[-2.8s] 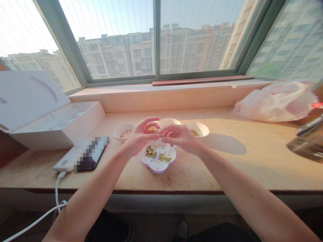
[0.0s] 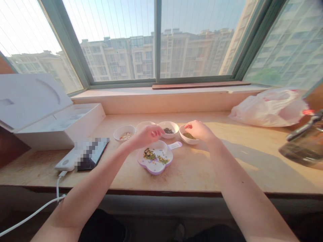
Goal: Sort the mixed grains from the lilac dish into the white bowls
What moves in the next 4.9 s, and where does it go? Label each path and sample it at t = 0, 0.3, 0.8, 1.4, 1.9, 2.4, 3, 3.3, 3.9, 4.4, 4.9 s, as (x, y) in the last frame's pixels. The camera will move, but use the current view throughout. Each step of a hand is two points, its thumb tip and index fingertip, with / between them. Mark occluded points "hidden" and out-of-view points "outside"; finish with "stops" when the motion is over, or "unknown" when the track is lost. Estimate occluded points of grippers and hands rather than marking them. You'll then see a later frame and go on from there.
green mung bean: (161, 134) (156, 131) (162, 134) (163, 134) (165, 131) (187, 116) (189, 127) hidden hidden hidden hidden
green mung bean: hidden hidden hidden hidden hidden hidden hidden (166, 143) (162, 135) stops
left hand: (156, 138)/(164, 137) (157, 132)/(161, 126) (164, 135)/(164, 124) (165, 134)/(164, 126) (158, 155)/(160, 156) (157, 156)/(160, 161) (157, 153)/(164, 158) (163, 149)/(169, 145) (160, 137)/(160, 126) (164, 134)/(161, 125) (154, 164)/(155, 163)
right hand: (187, 130)/(185, 132) (179, 124)/(178, 126) (163, 134)/(163, 132) (160, 135)/(160, 136) (164, 133)/(163, 133) (185, 117)/(187, 118) (189, 128)/(192, 131) (186, 124)/(188, 127) (163, 134)/(162, 131) (160, 134)/(160, 135) (164, 135)/(163, 136)

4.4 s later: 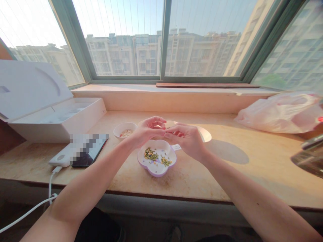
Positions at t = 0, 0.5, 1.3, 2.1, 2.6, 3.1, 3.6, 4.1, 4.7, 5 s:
green mung bean: (165, 134) (167, 134) (193, 127) hidden hidden hidden hidden hidden hidden hidden
green mung bean: hidden hidden (165, 143) (167, 132) (168, 129) (170, 128) (170, 127) (184, 123) (185, 123) hidden
green mung bean: hidden hidden hidden hidden hidden hidden hidden hidden (169, 140) (169, 132)
left hand: (168, 133)/(165, 124) (155, 165)/(156, 164) (165, 145)/(161, 149) (172, 134)/(166, 136) (167, 136)/(164, 139) (148, 162)/(148, 165) (152, 162)/(150, 165) (155, 159)/(152, 159) (162, 145)/(166, 148) (167, 132)/(169, 134)
right hand: (164, 134)/(164, 135) (167, 135)/(166, 136) (194, 130)/(194, 132) (165, 135)/(164, 133) (169, 130)/(166, 131) (169, 127)/(167, 131) (171, 126)/(169, 132) (184, 125)/(186, 127) (186, 124)/(185, 127) (172, 132)/(170, 135)

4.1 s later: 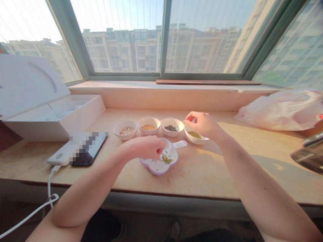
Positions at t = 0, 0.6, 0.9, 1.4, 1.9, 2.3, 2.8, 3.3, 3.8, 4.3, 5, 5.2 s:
green mung bean: hidden (170, 138) (170, 129) (169, 128) (173, 125) (178, 119) (193, 125) (191, 126) hidden hidden hidden hidden
left hand: (155, 157)/(153, 157) (162, 143)/(167, 145) (168, 130)/(170, 132) (166, 128)/(172, 128) (160, 149)/(162, 156) (162, 150)/(160, 157) (160, 158)/(165, 163) (161, 153)/(164, 159) (159, 151)/(170, 154) (167, 139)/(170, 131) (168, 133)/(167, 121) (169, 131)/(167, 123)
right hand: (185, 122)/(187, 124) (187, 122)/(186, 125) (173, 130)/(171, 133) (167, 128)/(170, 134) (172, 125)/(173, 125) (178, 120)/(179, 122) (194, 127)/(193, 128) (191, 127)/(192, 129) (189, 125)/(191, 128) (187, 120)/(187, 124) (167, 132)/(165, 133) (167, 131)/(167, 132)

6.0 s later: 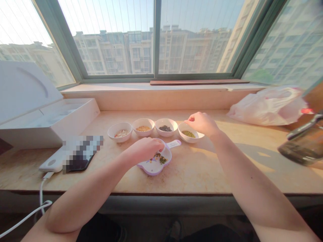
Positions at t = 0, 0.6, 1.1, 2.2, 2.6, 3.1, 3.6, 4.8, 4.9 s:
green mung bean: hidden (165, 142) (160, 132) (182, 113) (185, 119) (187, 124) hidden hidden hidden
green mung bean: hidden hidden hidden hidden hidden hidden (164, 134) (178, 117) (181, 119)
left hand: (154, 150)/(157, 156) (156, 148)/(164, 151) (161, 136)/(159, 121) (160, 158)/(160, 160) (156, 154)/(157, 160) (155, 153)/(158, 159) (165, 137)/(163, 127) (154, 150)/(162, 153) (154, 151)/(161, 155)
right hand: (187, 123)/(188, 125) (182, 121)/(183, 124) (168, 123)/(165, 125) (183, 114)/(183, 117) (187, 121)/(186, 121) (188, 126)/(187, 127) (179, 115)/(177, 118) (179, 117)/(180, 121) (182, 119)/(184, 123)

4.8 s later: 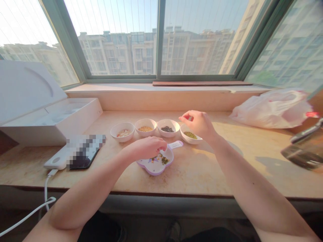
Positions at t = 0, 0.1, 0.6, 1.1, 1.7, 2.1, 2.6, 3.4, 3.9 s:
green mung bean: (180, 118) (183, 120) (190, 123) hidden hidden hidden hidden hidden hidden
green mung bean: hidden hidden hidden (165, 139) (163, 130) (164, 128) (172, 121) (188, 126) hidden
green mung bean: hidden hidden hidden hidden hidden hidden hidden (169, 143) (164, 131)
left hand: (156, 150)/(163, 154) (156, 151)/(162, 156) (157, 153)/(160, 158) (159, 143)/(161, 146) (165, 129)/(157, 124) (166, 129)/(161, 125) (158, 152)/(162, 158) (162, 146)/(168, 150) (167, 131)/(162, 125)
right hand: (181, 118)/(182, 122) (184, 120)/(186, 124) (190, 125)/(190, 128) (184, 121)/(185, 124) (164, 134)/(162, 130) (166, 130)/(163, 130) (174, 123)/(171, 124) (189, 128)/(189, 129) (164, 134)/(163, 129)

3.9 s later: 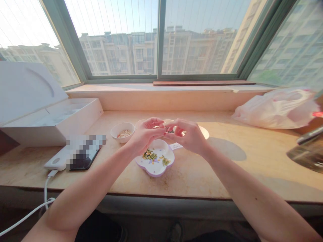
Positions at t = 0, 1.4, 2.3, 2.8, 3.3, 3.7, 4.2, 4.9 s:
green mung bean: (165, 132) (176, 116) hidden hidden hidden hidden hidden hidden
green mung bean: hidden hidden (167, 132) (165, 128) (181, 120) (191, 128) hidden hidden
left hand: (167, 132)/(162, 125) (162, 155)/(159, 159) (171, 132)/(165, 136) (168, 128)/(164, 134) (163, 156)/(163, 159) (164, 156)/(162, 158) (164, 157)/(163, 160) (170, 133)/(165, 137)
right hand: (164, 135)/(164, 129) (179, 120)/(175, 121) (172, 124)/(169, 125) (168, 129)/(164, 130) (183, 121)/(182, 122) (193, 130)/(196, 134) (188, 131)/(191, 133) (177, 119)/(174, 121)

